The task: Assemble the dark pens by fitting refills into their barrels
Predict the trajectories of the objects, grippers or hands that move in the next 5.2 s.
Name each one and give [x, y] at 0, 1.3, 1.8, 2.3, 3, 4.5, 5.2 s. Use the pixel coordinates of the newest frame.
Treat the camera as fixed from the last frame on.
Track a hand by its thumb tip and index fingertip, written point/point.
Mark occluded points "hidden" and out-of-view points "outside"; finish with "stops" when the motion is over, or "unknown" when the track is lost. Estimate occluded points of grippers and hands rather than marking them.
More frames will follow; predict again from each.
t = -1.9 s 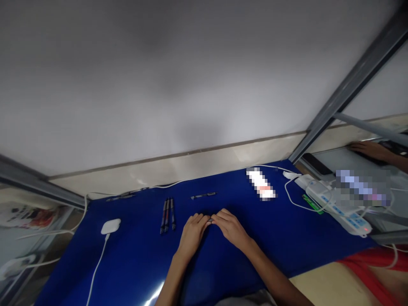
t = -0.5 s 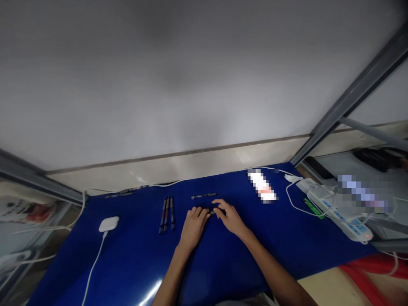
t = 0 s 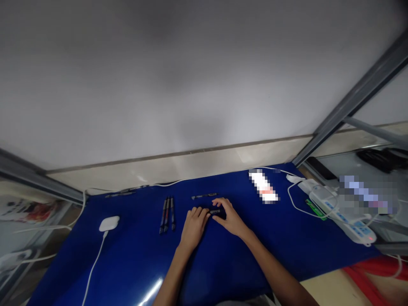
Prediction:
dark pen grip section: [216, 211] [220, 199] [226, 199] [225, 200] hidden hidden hidden
right hand: [215, 214]/[213, 203] [224, 204]/[220, 207] [222, 205]/[221, 206] [222, 205]/[222, 209] [222, 206]/[221, 208] [228, 204]/[223, 198] [224, 209]/[216, 208]

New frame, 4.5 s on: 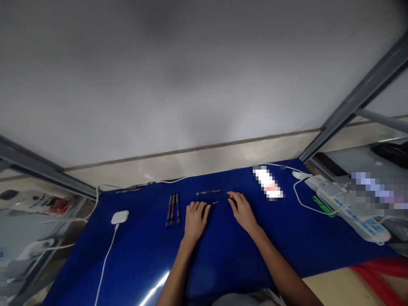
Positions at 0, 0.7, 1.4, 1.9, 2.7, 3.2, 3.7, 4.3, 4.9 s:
dark pen barrel: [206, 207] [208, 207] [211, 210] [214, 210] [213, 208] [214, 209] [216, 209] [214, 206] [213, 204]
right hand: [232, 199]/[226, 194] [227, 204]/[219, 203] [218, 208]/[217, 211] [243, 178]/[244, 174] [219, 211]/[216, 204] [220, 210]/[220, 211] [222, 208]/[225, 217] [226, 206]/[223, 208] [271, 204]/[272, 205]

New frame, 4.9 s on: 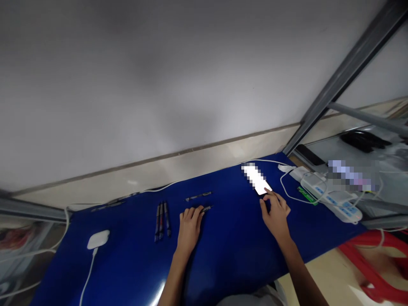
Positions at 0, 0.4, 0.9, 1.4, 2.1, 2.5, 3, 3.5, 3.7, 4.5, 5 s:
dark pen barrel: [205, 209] [205, 209] [205, 209] [205, 211] [198, 210] [204, 208] [217, 212] stops
left hand: [202, 213]/[204, 208] [202, 213]/[204, 207] [202, 214]/[204, 207] [204, 215]/[205, 208] [196, 212]/[199, 209] [196, 211]/[200, 208] [213, 219]/[216, 224] [216, 224]/[217, 219] stops
right hand: [262, 201]/[263, 201] [259, 200]/[262, 201] [225, 209]/[223, 202] [212, 210]/[208, 208] [208, 216]/[205, 201] [218, 201]/[215, 201] [233, 190]/[226, 205] [232, 192]/[231, 205] stops

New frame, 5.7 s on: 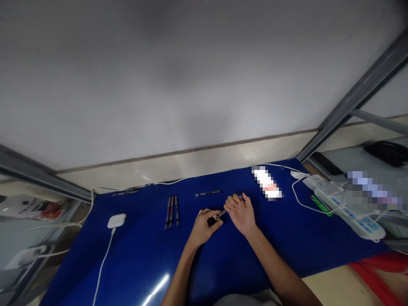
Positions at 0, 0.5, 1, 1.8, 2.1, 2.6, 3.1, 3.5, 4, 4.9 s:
dark pen barrel: [225, 212] [225, 212] [225, 211] [202, 214] [184, 205] [177, 203] [179, 210] stops
left hand: [222, 222]/[223, 213] [222, 222]/[223, 213] [222, 220]/[223, 215] [202, 210]/[204, 216] [187, 207]/[184, 212] [180, 205]/[171, 201] [206, 195]/[205, 187] [209, 201]/[211, 202] [211, 201]/[213, 198] [213, 189]/[213, 187]
right hand: [241, 193]/[241, 204] [241, 194]/[241, 205] [242, 192]/[239, 203] [209, 222]/[213, 233] [208, 225]/[213, 234] [213, 218]/[217, 228] [219, 209]/[220, 220] [226, 204]/[223, 203] [218, 198]/[214, 198] [216, 189]/[214, 188]

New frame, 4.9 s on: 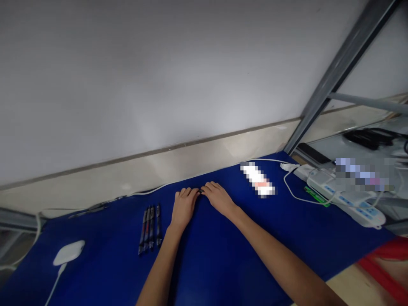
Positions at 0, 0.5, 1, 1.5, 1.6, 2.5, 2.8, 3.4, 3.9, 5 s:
dark pen barrel: [198, 192] [197, 191] [196, 187] [195, 188] [195, 188] [193, 191] [192, 190] [181, 192] stops
dark pen grip section: hidden hidden [205, 185] [204, 185] [205, 185] [206, 184] [206, 183] [212, 177] hidden [204, 173]
left hand: [198, 193]/[200, 191] [197, 191]/[199, 191] [196, 189]/[199, 190] [196, 189]/[199, 190] [196, 189]/[199, 190] [198, 190]/[199, 192] [195, 189]/[196, 191] [186, 189]/[188, 195] [188, 186]/[187, 195] [186, 186]/[188, 190]
right hand: [203, 191]/[200, 191] [201, 191]/[199, 192] [202, 187]/[202, 186] [203, 187]/[200, 175] [203, 186]/[200, 175] [202, 189]/[199, 178] [204, 185]/[200, 177] [212, 175]/[210, 172] [205, 181]/[203, 178] [207, 177]/[206, 181]

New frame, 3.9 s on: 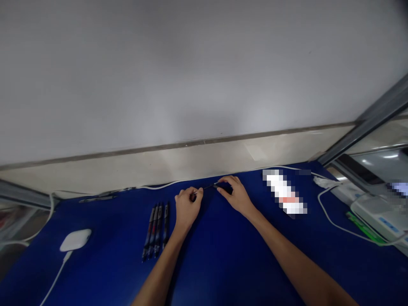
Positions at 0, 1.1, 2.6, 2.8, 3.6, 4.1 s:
right hand: [221, 186]/[219, 182] [224, 182]/[222, 186] [221, 186]/[220, 187] [222, 184]/[222, 193] [224, 184]/[220, 185] [229, 178]/[225, 179]

